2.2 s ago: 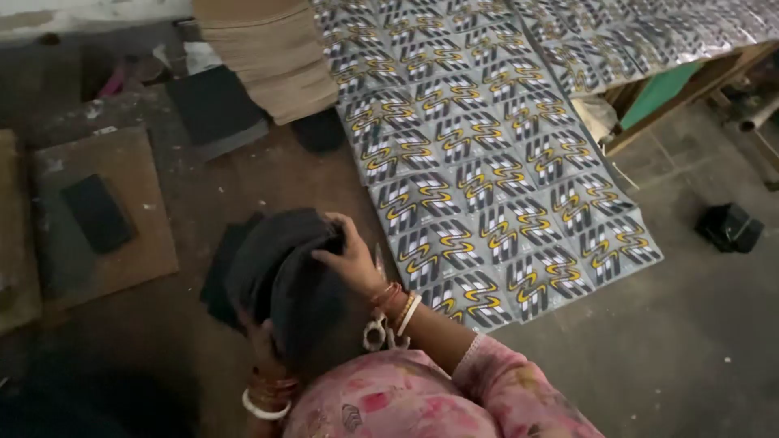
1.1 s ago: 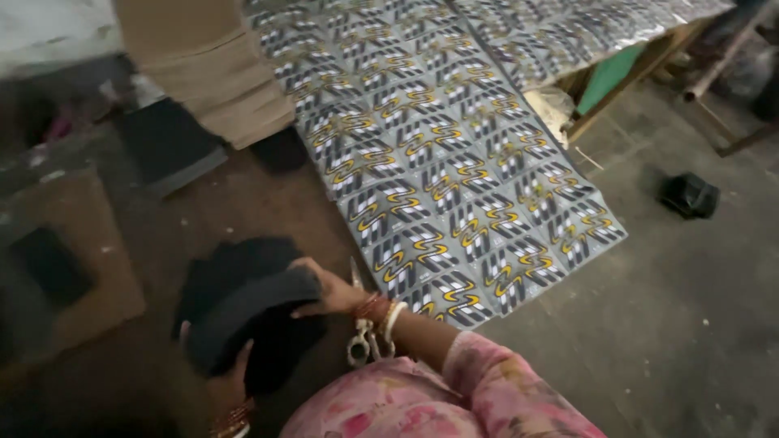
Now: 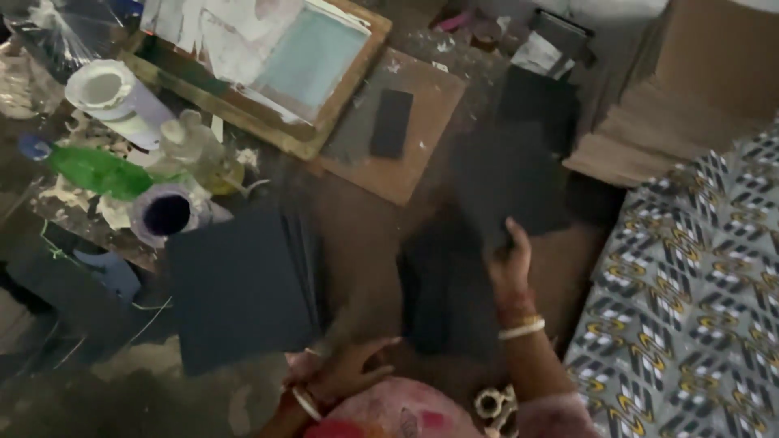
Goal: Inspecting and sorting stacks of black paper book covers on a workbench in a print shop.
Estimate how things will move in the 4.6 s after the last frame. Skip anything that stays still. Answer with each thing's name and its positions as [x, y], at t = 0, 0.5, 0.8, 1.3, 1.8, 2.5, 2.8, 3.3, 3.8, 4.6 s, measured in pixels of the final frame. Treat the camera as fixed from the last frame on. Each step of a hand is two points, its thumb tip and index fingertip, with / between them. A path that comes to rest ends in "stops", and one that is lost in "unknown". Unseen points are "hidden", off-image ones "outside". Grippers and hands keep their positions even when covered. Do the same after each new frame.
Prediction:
stack of black paper covers: [509, 180] [513, 63] [512, 66] [526, 81] [530, 89] [556, 136] stops
stack of black paper covers: [448, 292] [448, 292] [448, 292] [448, 292] [448, 292] [464, 296] [474, 305] [497, 319] [482, 334] [482, 310]
left hand: [390, 371]/[399, 338] [366, 359]/[368, 340] [363, 356]/[365, 339] [363, 349]/[365, 333] [360, 354]/[364, 338] [436, 283]/[420, 272] [455, 309]/[426, 286] [462, 314]/[440, 272] [440, 313]/[428, 261] [467, 300]/[448, 250]
right hand: [510, 220]/[500, 214] [531, 117]/[528, 113] [532, 117]/[529, 113] [546, 120]/[537, 114] [545, 135]/[545, 136] [495, 281]/[525, 272] [503, 302]/[531, 287] [520, 327]/[530, 294] [521, 322]/[546, 269] [491, 306]/[514, 264]

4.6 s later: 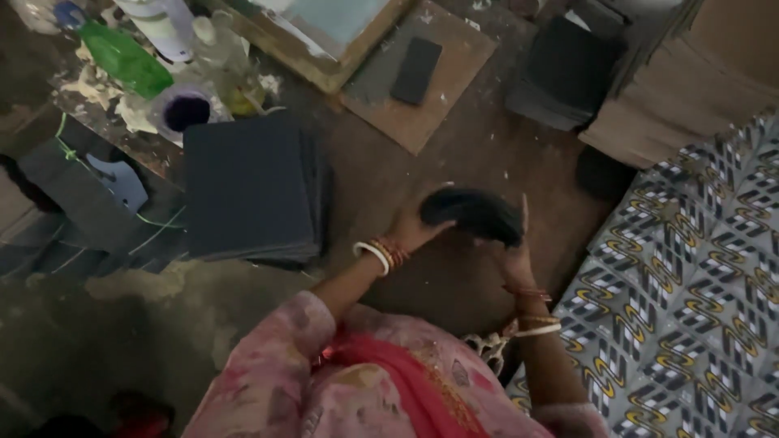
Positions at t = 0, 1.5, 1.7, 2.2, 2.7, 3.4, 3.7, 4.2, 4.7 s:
stack of black paper covers: [472, 215] [476, 245] [481, 236] [483, 230] [536, 59] [564, 50] [554, 49] stops
stack of blue-black paper covers: [248, 186] [248, 186] [248, 186] [248, 186] [248, 186] [244, 188] [254, 187] [275, 176] [261, 171]
left hand: [457, 226]/[445, 177] [447, 245]/[431, 185] [446, 236]/[443, 190] [455, 204]/[454, 161] [256, 139]/[230, 92] [195, 154]/[178, 132] [200, 174]/[188, 165] [216, 179]/[212, 155] [220, 182]/[233, 154]
right hand: [478, 241]/[506, 202] [495, 268]/[520, 239] [518, 243]/[525, 228] [502, 256]/[508, 229] [529, 98]/[530, 86] [569, 60]/[561, 69] [363, 114]/[358, 120] [306, 177]/[325, 165] [259, 177]/[277, 148]

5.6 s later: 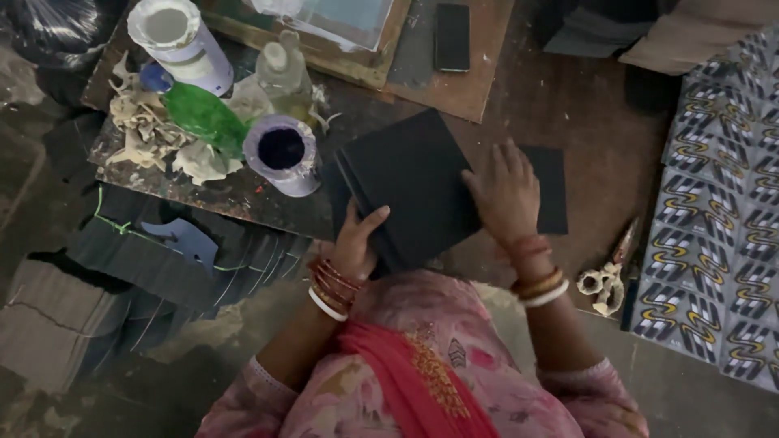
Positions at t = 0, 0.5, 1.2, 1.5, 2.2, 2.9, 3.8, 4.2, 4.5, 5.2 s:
right hand: [468, 173]/[488, 142] [587, 184]/[609, 159] [548, 188]/[555, 174] [458, 199]/[445, 181] [609, 174]/[619, 146] [574, 180]/[586, 179] [462, 190]/[461, 177] [448, 183]/[460, 161] [441, 202]/[452, 177] [552, 148]/[552, 136]

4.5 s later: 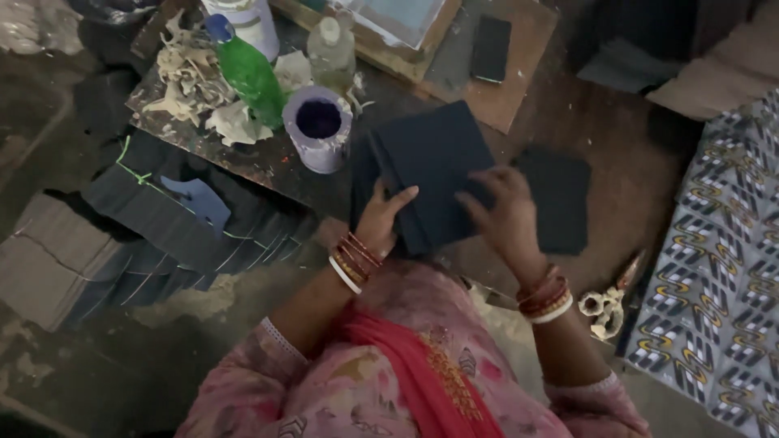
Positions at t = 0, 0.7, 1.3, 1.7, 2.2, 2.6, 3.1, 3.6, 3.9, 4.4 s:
black paper cover: hidden [516, 134] [547, 200] [547, 200] hidden hidden hidden hidden hidden hidden
black paper cover: hidden hidden hidden hidden hidden hidden hidden [595, 139] [561, 191] hidden
right hand: [461, 196]/[476, 173] [574, 160]/[575, 149] [484, 192]/[481, 177] [429, 215]/[441, 195] [596, 174]/[609, 169] [432, 204]/[443, 178] [605, 155]/[608, 143] [628, 169]/[633, 156] [492, 191]/[487, 174] [532, 182]/[541, 171]

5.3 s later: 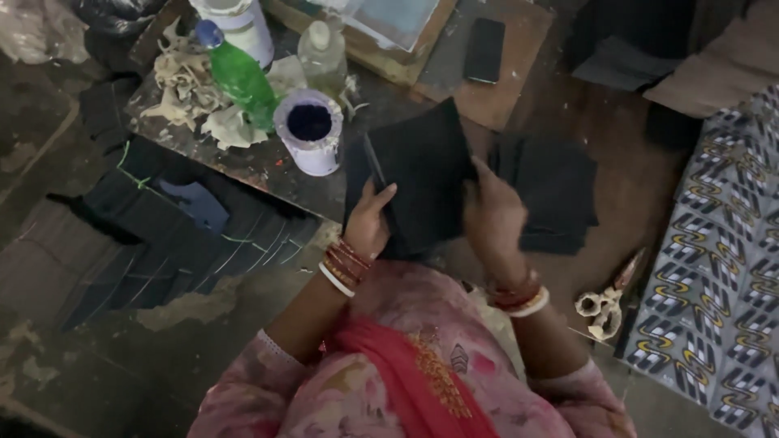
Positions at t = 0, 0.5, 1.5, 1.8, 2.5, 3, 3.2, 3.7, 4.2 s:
black paper cover: hidden hidden hidden hidden hidden [465, 155] [562, 164] [528, 199] [528, 199]
left hand: [392, 187]/[394, 166] [394, 184]/[396, 163] [395, 184]/[396, 162] [391, 182]/[395, 162] [396, 184]/[395, 161] [400, 190]/[402, 161] [401, 192]/[399, 165] [389, 183]/[400, 166] [393, 203]/[403, 182]
right hand: [472, 178]/[482, 155] [465, 183]/[492, 162] [489, 184]/[507, 166] [529, 192]/[532, 169] [480, 185]/[487, 171] [510, 176]/[507, 157] [616, 173]/[616, 162] [408, 228]/[424, 199] [636, 179]/[624, 156]

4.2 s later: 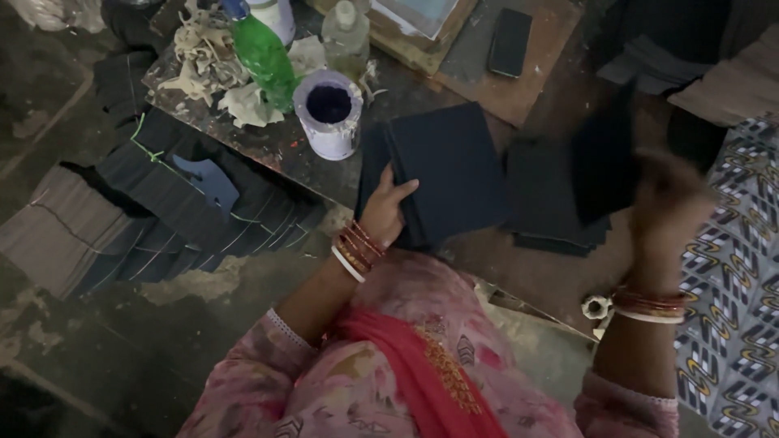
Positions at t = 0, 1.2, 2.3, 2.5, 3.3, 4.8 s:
black paper cover: [605, 156] [565, 198] hidden hidden hidden hidden
left hand: [406, 193]/[418, 172] [408, 169]/[420, 152] [416, 185]/[410, 153] [407, 178]/[410, 152] [419, 189]/[413, 157] [416, 186]/[422, 160]
right hand: [657, 183]/[646, 160] [447, 204]/[462, 177] [517, 193]/[523, 171] [427, 204]/[435, 173] [492, 177]/[516, 162] [481, 185]/[508, 165]

